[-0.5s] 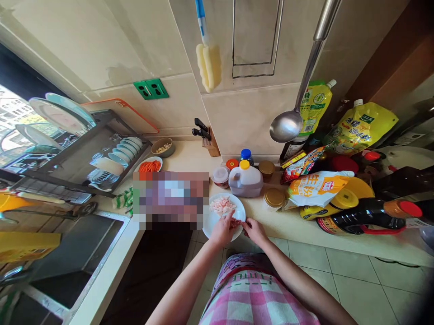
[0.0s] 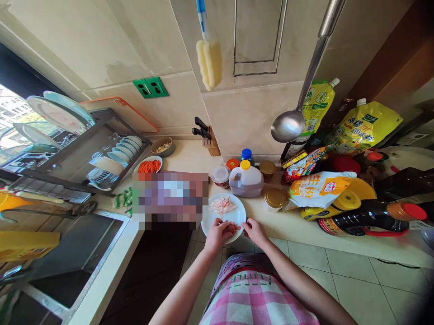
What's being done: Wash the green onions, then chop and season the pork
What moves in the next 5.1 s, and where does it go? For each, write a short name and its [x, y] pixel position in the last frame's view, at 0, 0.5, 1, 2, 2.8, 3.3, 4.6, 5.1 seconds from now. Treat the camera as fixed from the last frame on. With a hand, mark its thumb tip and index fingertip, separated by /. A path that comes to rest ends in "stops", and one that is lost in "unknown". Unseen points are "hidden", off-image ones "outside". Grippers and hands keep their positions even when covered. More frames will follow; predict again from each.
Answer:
left hand: [230, 231]/[232, 225] [238, 228]/[238, 222] [235, 228]/[234, 217] [233, 228]/[233, 216] [231, 226]/[234, 226] [230, 231]/[233, 225] [234, 227]/[237, 220] [234, 232]/[234, 218]

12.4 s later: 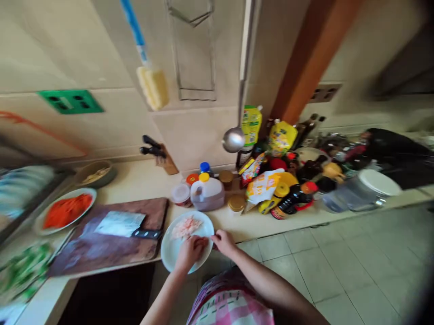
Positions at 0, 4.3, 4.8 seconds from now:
glass oil dispenser with yellow lid: [328, 177] [216, 246] [214, 246]
left hand: [204, 241]/[205, 242] [200, 267]/[196, 256] [202, 266]/[197, 253]
right hand: [213, 236]/[216, 241] [208, 228]/[219, 235] [206, 226]/[213, 233]

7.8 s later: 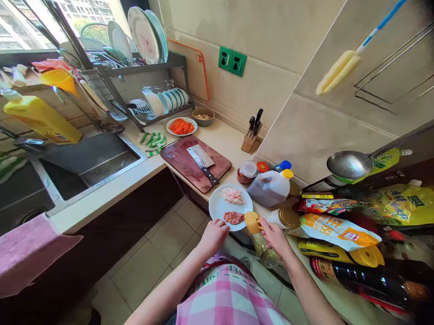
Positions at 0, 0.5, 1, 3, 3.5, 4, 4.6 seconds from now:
glass oil dispenser with yellow lid: [261, 238] [249, 234] [263, 242] hidden outside hidden hidden
left hand: [229, 231]/[230, 233] [227, 233]/[229, 233] [229, 234]/[231, 236] outside [307, 296]/[306, 292] [227, 224]/[234, 215] [240, 219]/[247, 217]
right hand: [261, 218]/[258, 228] [248, 214]/[248, 227] [270, 224]/[263, 231] unknown

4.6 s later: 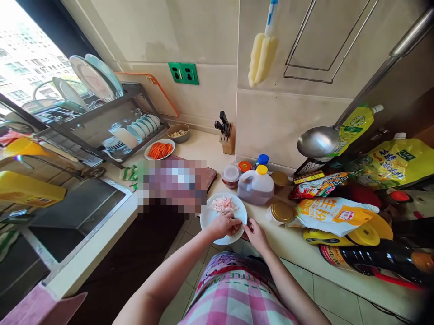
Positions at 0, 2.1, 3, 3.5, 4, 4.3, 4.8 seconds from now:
white plate: [224, 218] [224, 218] [224, 218] [224, 218] [224, 219] [226, 225] [279, 275]
lean red pork strips: [234, 227] [232, 228] [231, 225] [232, 227] [230, 228] [238, 236] [297, 300]
left hand: [232, 229]/[240, 224] [235, 233]/[238, 231] [230, 232]/[232, 235] [234, 223]/[238, 219] [223, 229]/[224, 232] [237, 240]/[237, 243] [309, 318]/[316, 311]
right hand: [244, 225]/[244, 223] [245, 224]/[246, 229] [245, 225]/[245, 230] [245, 225]/[246, 230] [240, 228]/[240, 222] [243, 236]/[242, 230] [318, 318]/[309, 293]

